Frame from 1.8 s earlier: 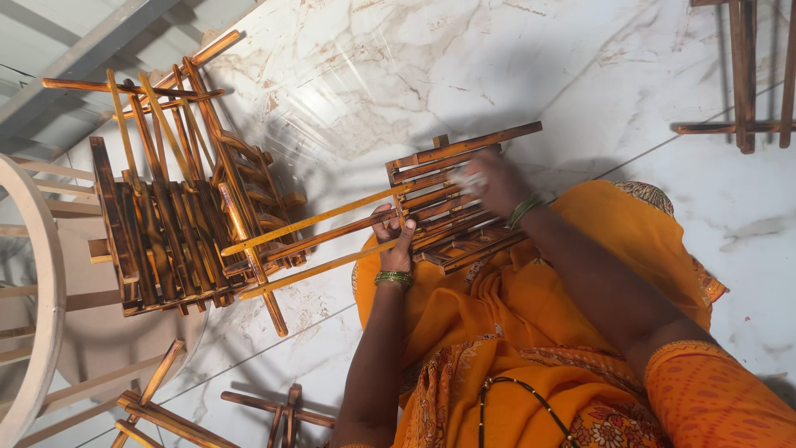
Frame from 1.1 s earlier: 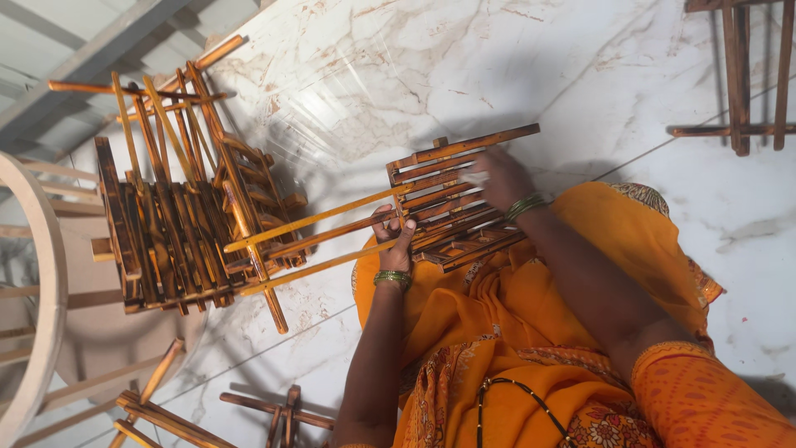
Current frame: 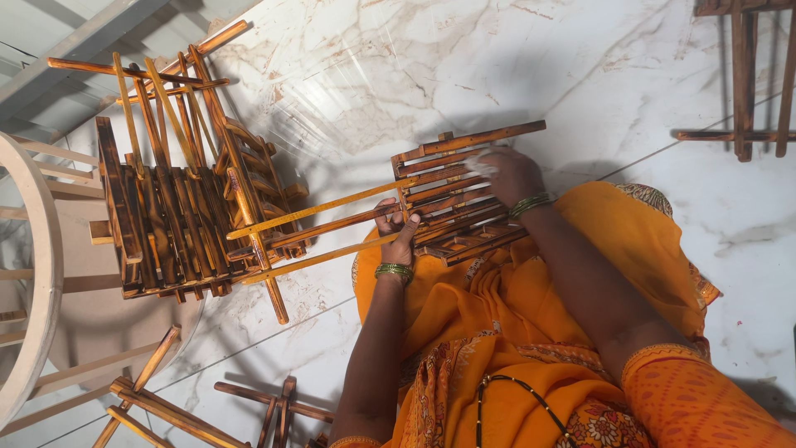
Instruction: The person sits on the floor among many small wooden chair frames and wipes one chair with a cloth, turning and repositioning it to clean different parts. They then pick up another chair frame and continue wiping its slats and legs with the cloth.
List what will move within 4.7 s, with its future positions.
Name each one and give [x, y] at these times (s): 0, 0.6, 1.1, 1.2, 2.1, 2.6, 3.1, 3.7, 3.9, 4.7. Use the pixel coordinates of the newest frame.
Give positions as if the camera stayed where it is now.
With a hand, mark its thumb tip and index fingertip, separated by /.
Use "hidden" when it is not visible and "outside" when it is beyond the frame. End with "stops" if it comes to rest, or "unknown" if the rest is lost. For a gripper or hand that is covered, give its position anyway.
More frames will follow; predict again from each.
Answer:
white wiping cloth: [481, 163] [445, 184] [489, 164] [481, 168] [462, 197] [504, 181] [431, 223] [456, 211] [431, 233] [427, 212]
right hand: [492, 169]/[479, 156] [450, 189]/[436, 179] [482, 170]/[485, 150] [472, 176]/[473, 158] [460, 207]/[457, 193] [508, 190]/[509, 187] [439, 235]/[433, 224] [459, 225]/[454, 213] [439, 244]/[433, 239] [435, 225]/[425, 214]

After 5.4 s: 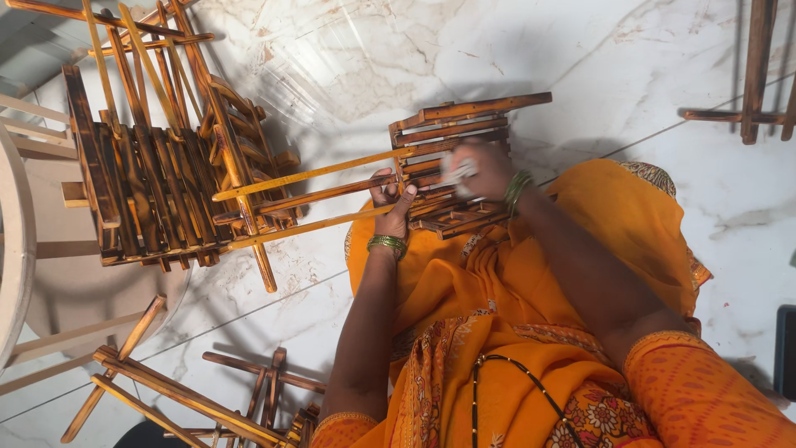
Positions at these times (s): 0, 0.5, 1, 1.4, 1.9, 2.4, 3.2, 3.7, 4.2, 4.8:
white wiping cloth: [458, 173] [505, 154] [473, 140] [505, 150] [437, 191] [472, 176] [453, 192] [506, 138] [500, 170] [430, 191]
right hand: [459, 183]/[455, 168] [503, 167]/[504, 157] [487, 146]/[467, 128] [508, 165]/[519, 143] [444, 198]/[435, 185] [490, 183]/[478, 174] [461, 204]/[449, 196] [513, 134]/[510, 130] [506, 176]/[505, 175] [437, 201]/[425, 193]

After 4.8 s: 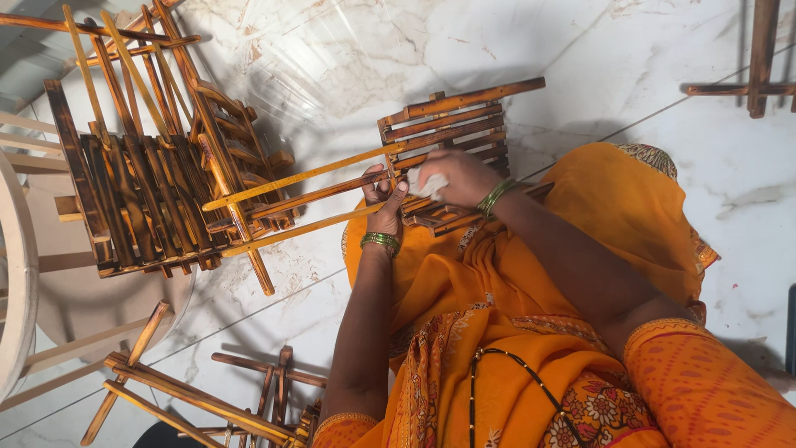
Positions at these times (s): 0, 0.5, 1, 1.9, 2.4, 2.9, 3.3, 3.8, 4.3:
white wiping cloth: [428, 183] [502, 144] [468, 150] [506, 126] [444, 173] [435, 181] [511, 155] [423, 170] [416, 168]
left hand: [406, 185]/[382, 165] [407, 183]/[382, 164] [408, 184]/[382, 165] [410, 185]/[386, 163] [408, 185]/[383, 164] [408, 187]/[383, 166] [410, 189]/[384, 165] [418, 197]/[388, 160] [422, 195]/[389, 155]
right hand: [435, 193]/[423, 186] [505, 145]/[506, 138] [477, 157]/[475, 147] [515, 143]/[507, 123] [460, 183]/[439, 177] [448, 195]/[431, 186] [510, 148]/[512, 149] [437, 181]/[412, 173] [430, 178]/[406, 169]

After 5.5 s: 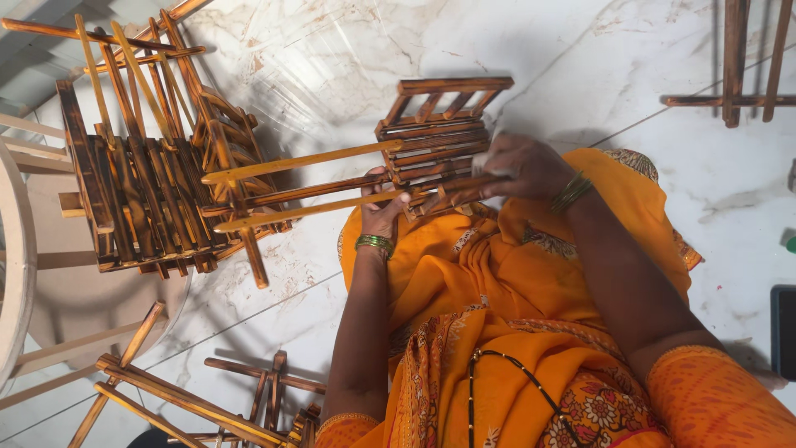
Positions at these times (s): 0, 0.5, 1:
slatted wooden chair frame with long poles: [420, 171] [420, 164] [433, 143]
white wiping cloth: [491, 164] [508, 107] [503, 126]
left hand: [409, 197]/[383, 171] [405, 190]/[388, 176] [433, 165]/[412, 171]
right hand: [489, 195]/[488, 173] [492, 152]/[502, 111] [495, 145]/[496, 130]

